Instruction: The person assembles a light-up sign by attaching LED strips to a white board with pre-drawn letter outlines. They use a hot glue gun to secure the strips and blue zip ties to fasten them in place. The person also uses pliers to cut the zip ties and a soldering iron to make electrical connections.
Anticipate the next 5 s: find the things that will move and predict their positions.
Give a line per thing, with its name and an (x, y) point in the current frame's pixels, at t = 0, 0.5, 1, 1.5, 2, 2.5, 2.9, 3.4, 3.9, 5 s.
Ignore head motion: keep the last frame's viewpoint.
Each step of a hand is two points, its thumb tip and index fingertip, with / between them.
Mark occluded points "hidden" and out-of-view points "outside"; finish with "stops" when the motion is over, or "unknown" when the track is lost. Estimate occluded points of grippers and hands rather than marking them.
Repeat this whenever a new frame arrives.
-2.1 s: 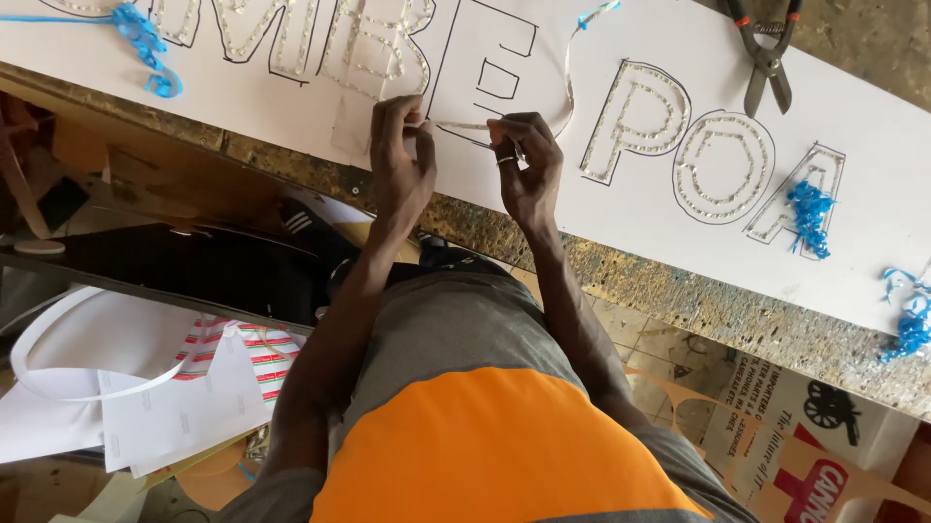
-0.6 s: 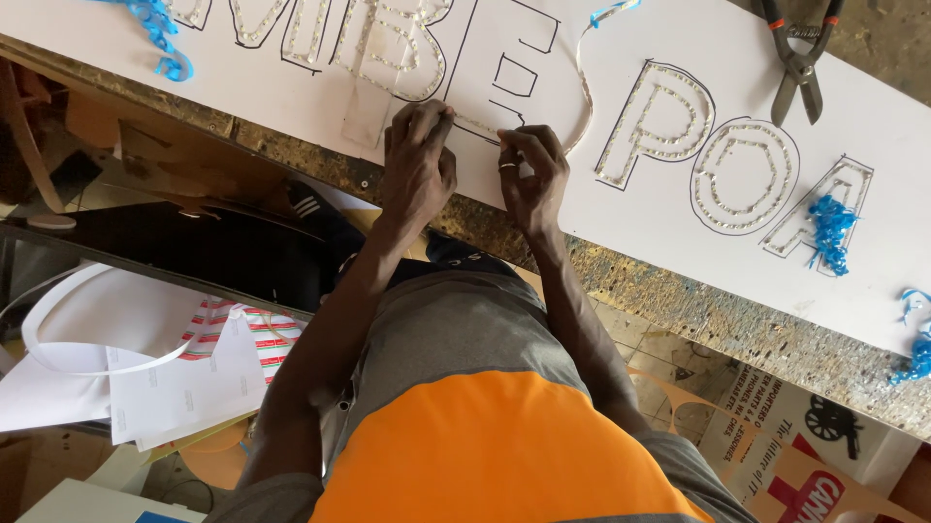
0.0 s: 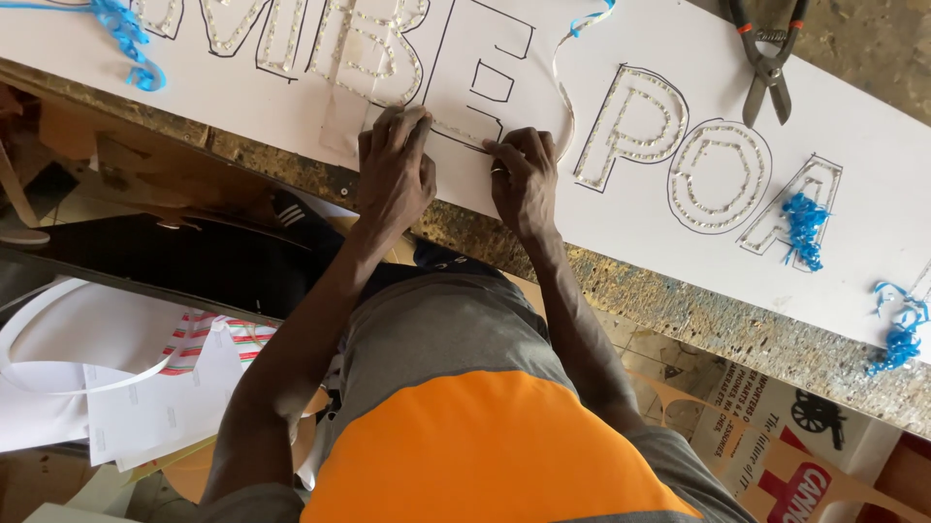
white LED strip: (487, 145) (492, 147) (483, 150) (490, 145) (485, 145) (489, 145) (489, 146) (502, 153) (502, 133) (538, 48)
curly blue backing tape: (589, 19) (589, 19) (589, 19) (589, 19) (589, 19) (589, 19) (589, 19) (589, 19) (589, 19) outside
left hand: (421, 151)/(433, 116) (446, 149)/(444, 115) (419, 130)/(425, 109) (421, 133)/(424, 110) (418, 134)/(424, 110) (440, 142)/(438, 117) (490, 181)/(469, 119) (481, 168)/(497, 148) (496, 148)/(492, 147) (519, 91)/(520, 88)
right hand: (502, 160)/(487, 150) (508, 163)/(489, 145) (506, 163)/(484, 151) (511, 153)/(494, 146) (503, 152)/(488, 144) (503, 156)/(491, 147) (504, 168)/(489, 150) (513, 159)/(507, 155) (502, 130)/(501, 122) (594, 57)/outside

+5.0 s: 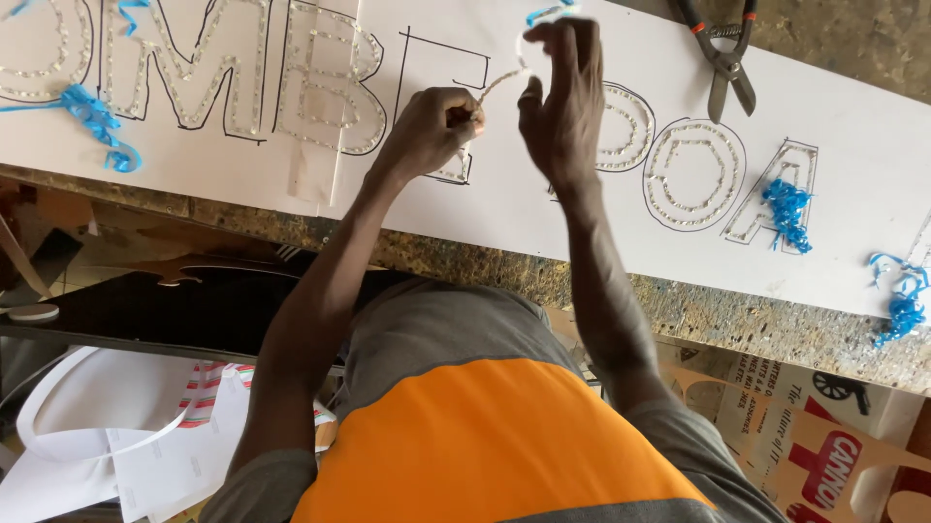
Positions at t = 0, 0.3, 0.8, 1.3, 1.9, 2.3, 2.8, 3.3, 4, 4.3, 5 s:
white LED strip: (492, 87) (460, 94) (440, 111) (419, 106) (411, 110) (424, 122) (436, 115) (449, 93) (437, 114) (431, 126) (430, 128)
curly blue backing tape: (544, 15) outside stops
left hand: (482, 126)/(482, 123) (466, 119)/(458, 120) (436, 136)/(429, 138) (413, 139)/(407, 136) (404, 142)/(405, 129) (411, 139)/(413, 136) (419, 136)/(422, 126) (422, 140)/(442, 71) (428, 150)/(424, 151) (428, 151)/(424, 155) (425, 156)/(426, 158)
right hand: (547, 90)/(532, 43) (475, 164)/(472, 125) (465, 158)/(456, 157) (483, 167)/(456, 158) (469, 169)/(432, 152) (443, 158)/(426, 141) (455, 168)/(431, 150) (454, 166)/(429, 151) (427, 114)/(418, 90) (422, 111)/(423, 91) (430, 116)/(425, 93)

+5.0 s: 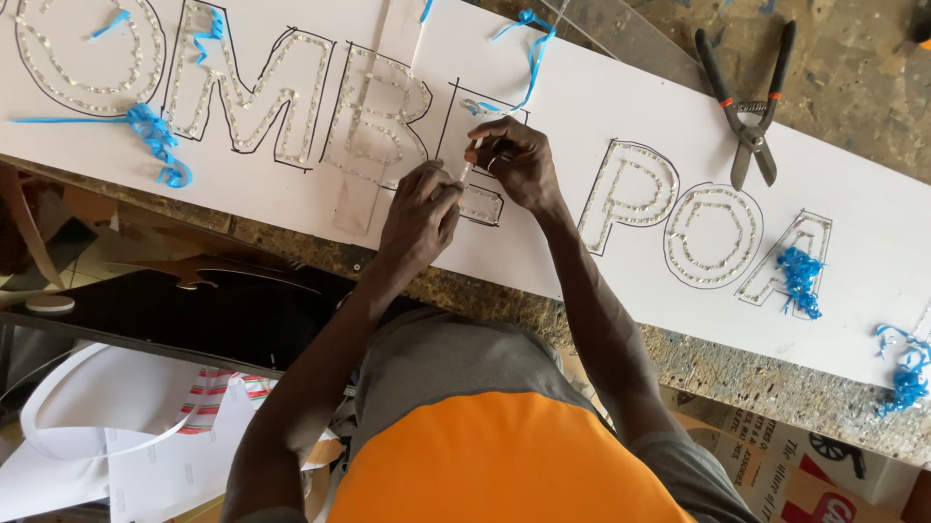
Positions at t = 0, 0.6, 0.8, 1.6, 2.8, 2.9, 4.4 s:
white LED strip: (467, 167) (472, 160) (473, 145) (470, 161) (477, 171) (477, 173) (509, 178)
curly blue backing tape: (534, 51) (534, 51) (550, 62) (523, 72) stops
left hand: (460, 193)/(460, 195) (457, 200)/(456, 193) (459, 187)/(456, 184) (454, 166)/(458, 165) (459, 172)/(470, 174) (457, 174)/(468, 176) (478, 206)/(493, 175)
right hand: (467, 155)/(466, 135) (480, 135)/(487, 88) (549, 114)/(546, 93) (476, 143)/(474, 151) (498, 177)/(483, 176) (501, 178)/(486, 178) (516, 177)/(525, 180)

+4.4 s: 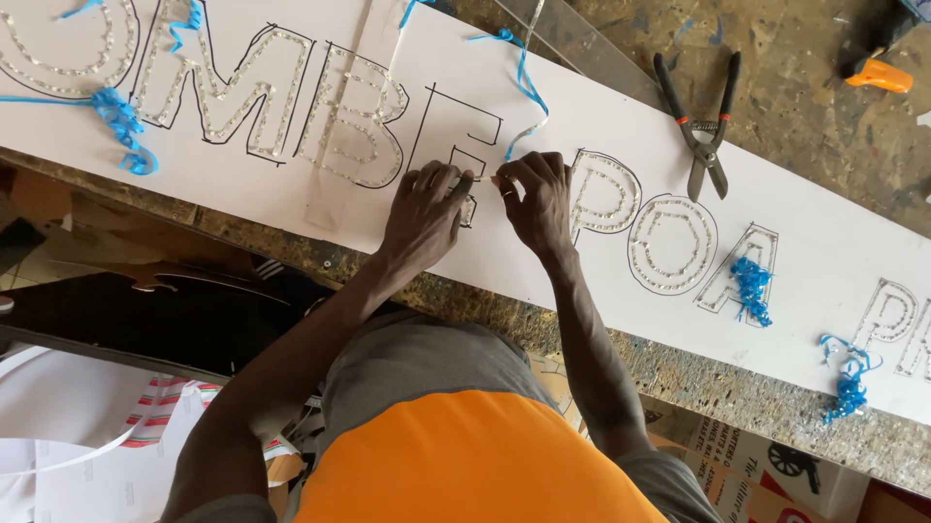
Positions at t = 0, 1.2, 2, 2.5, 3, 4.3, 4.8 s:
white LED strip: (486, 179) (490, 141) (475, 150) (471, 159) (450, 155) (463, 131) (455, 137)
curly blue backing tape: (527, 84) (527, 84) (527, 84) (480, 62) (442, 62) (495, 34) (495, 34)
left hand: (456, 206)/(470, 176) (466, 172)/(482, 152) (445, 156)/(459, 156) (440, 164)/(454, 161) (387, 129)/(400, 128) (337, 59)/(343, 52) (453, 150)/(449, 147)
right hand: (493, 177)/(502, 181) (514, 149)/(524, 119) (494, 173)/(479, 162) (495, 177)/(476, 168) (486, 180)/(468, 164) (489, 178)/(459, 156) (458, 131)/(450, 128)

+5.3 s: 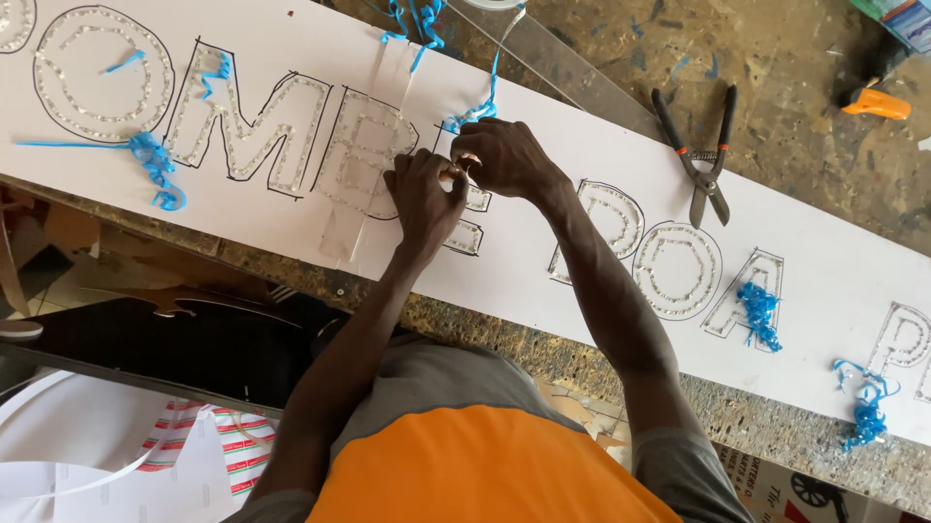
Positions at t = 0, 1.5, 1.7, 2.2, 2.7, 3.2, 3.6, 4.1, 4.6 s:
white LED strip: (461, 166) (459, 154) (455, 159) (460, 148) (467, 154) (471, 158) (470, 162) (472, 161) (495, 158)
curly blue backing tape: (477, 110) (477, 110) (477, 110) (477, 110) (477, 110) (477, 110) (477, 110) (477, 110) (649, 136)
left hand: (458, 176)/(453, 180) (452, 187)/(456, 176) (449, 167)/(451, 160) (446, 161)/(455, 157) (462, 166)/(459, 134) (461, 161)/(464, 162) (449, 167)/(462, 167) stops
right hand: (469, 167)/(463, 165) (476, 140)/(444, 135) (466, 150)/(450, 155) (483, 143)/(461, 141) (473, 151)/(468, 146) (484, 162)/(478, 164) (483, 168)/(479, 172) (478, 160)/(478, 143) (745, 152)/(778, 124)

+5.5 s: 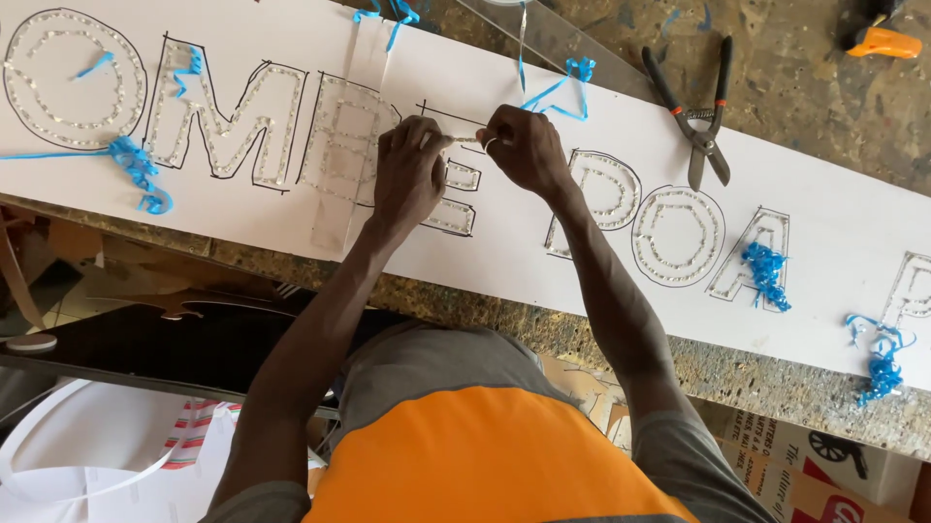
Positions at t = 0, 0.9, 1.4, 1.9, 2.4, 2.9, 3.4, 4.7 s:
white LED strip: (465, 139) (487, 146) (493, 149) (497, 146) (492, 146) (490, 138) (490, 147) (487, 139)
left hand: (438, 158)/(451, 145) (449, 176)/(468, 138) (470, 179)/(483, 144) (484, 182)/(484, 146) (475, 156)/(486, 144) (480, 159)/(482, 153) stops
right hand: (496, 144)/(491, 136) (501, 147)/(508, 139) (503, 151)/(509, 154) (511, 145)/(512, 145) (503, 146)/(504, 148) (498, 136)/(501, 133) (503, 146)/(509, 145) (478, 127)/(466, 101)

